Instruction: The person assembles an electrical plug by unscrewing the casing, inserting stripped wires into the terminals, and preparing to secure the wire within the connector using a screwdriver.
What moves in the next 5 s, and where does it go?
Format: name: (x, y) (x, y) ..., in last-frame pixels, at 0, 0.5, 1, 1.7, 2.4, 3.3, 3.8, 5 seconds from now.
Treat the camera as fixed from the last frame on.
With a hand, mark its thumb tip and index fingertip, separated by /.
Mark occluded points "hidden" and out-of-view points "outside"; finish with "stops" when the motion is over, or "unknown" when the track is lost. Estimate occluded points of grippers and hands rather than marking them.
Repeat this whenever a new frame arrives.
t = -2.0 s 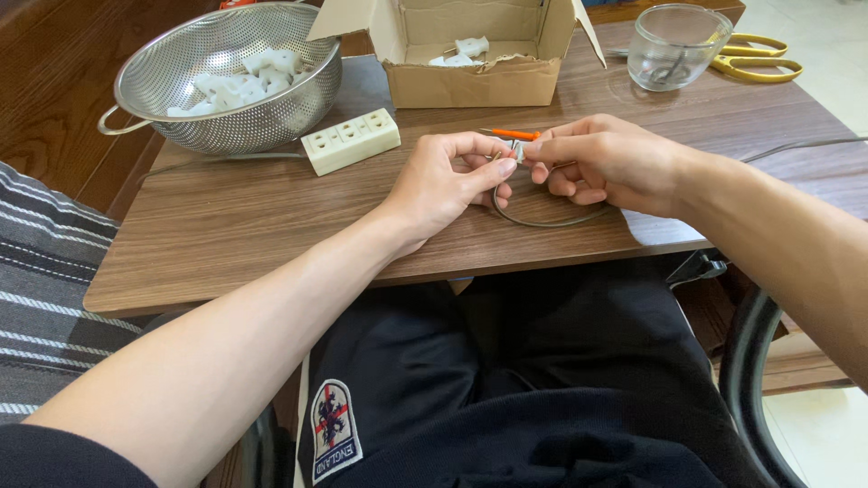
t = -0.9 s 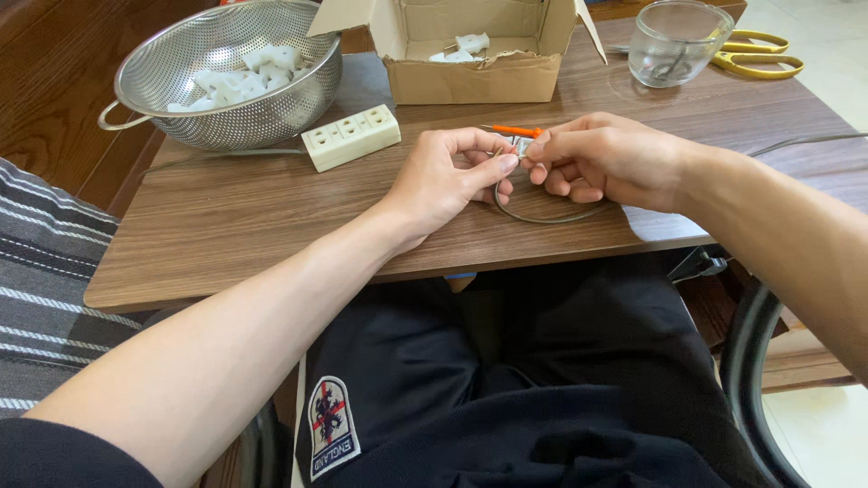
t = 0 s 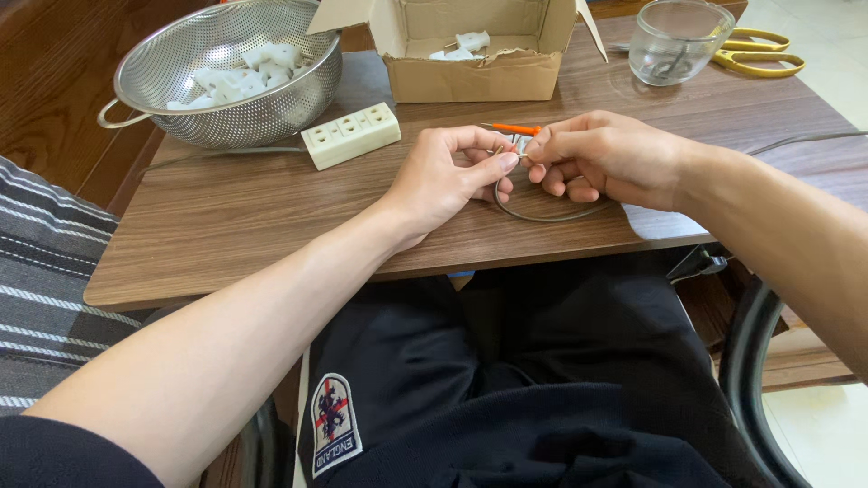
gray electrical cord: (545, 220) (546, 219) (546, 220) (546, 219) (545, 219) (651, 153) (652, 150) (653, 145)
left hand: (513, 156)/(516, 149) (512, 158)/(516, 149) (510, 158)/(516, 151) (511, 158)/(514, 150) (512, 157)/(516, 149) (507, 130)/(504, 117) (488, 121)/(487, 114) (482, 118)/(481, 105)
right hand: (533, 155)/(527, 170) (532, 154)/(526, 169) (532, 158)/(527, 170) (533, 160)/(532, 177) (531, 155)/(532, 167) (498, 167)/(500, 160) (500, 146)/(505, 167) (510, 153)/(505, 160)

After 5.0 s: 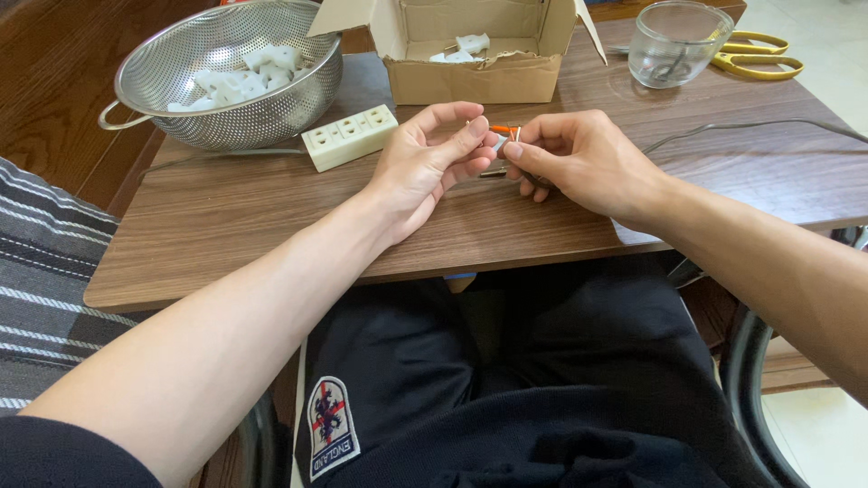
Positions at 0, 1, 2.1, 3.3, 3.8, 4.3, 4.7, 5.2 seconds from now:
left hand: (483, 120)/(482, 108) (486, 133)/(486, 113) (487, 123)/(486, 115) (496, 130)/(489, 125) (497, 131)/(490, 128) (505, 139)/(505, 122) (502, 132)/(504, 118) (500, 145)/(498, 127)
right hand: (511, 155)/(506, 162) (510, 152)/(507, 164) (506, 144)/(502, 173) (507, 149)/(502, 173) (508, 149)/(505, 173) (514, 143)/(514, 149) (508, 154)/(509, 152) (512, 152)/(510, 143)

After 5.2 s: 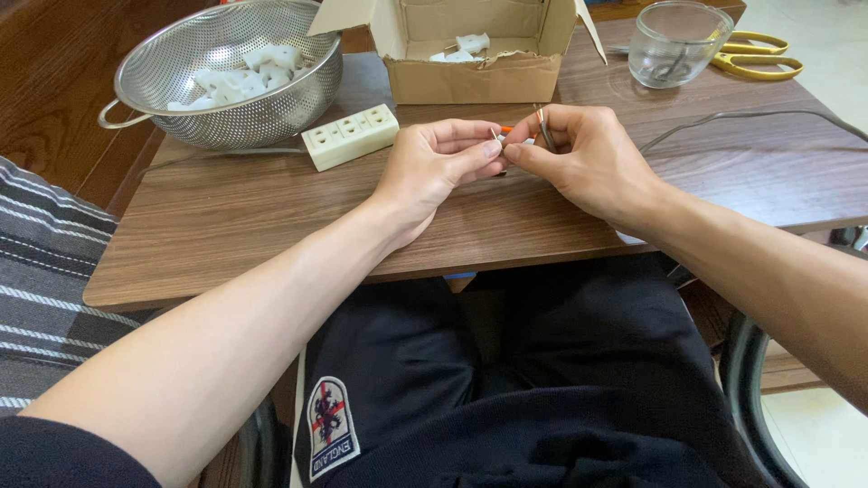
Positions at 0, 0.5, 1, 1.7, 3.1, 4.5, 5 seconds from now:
left hand: (501, 146)/(499, 128) (501, 139)/(498, 131) (490, 130)/(488, 119) (486, 126)/(480, 114) (500, 139)/(490, 127) (499, 134)/(495, 124) (501, 128)/(501, 123)
right hand: (513, 153)/(512, 144) (512, 143)/(507, 140) (541, 101)/(515, 134) (515, 131)/(511, 156) (519, 146)/(515, 163) (510, 153)/(512, 140) (511, 147)/(514, 133)

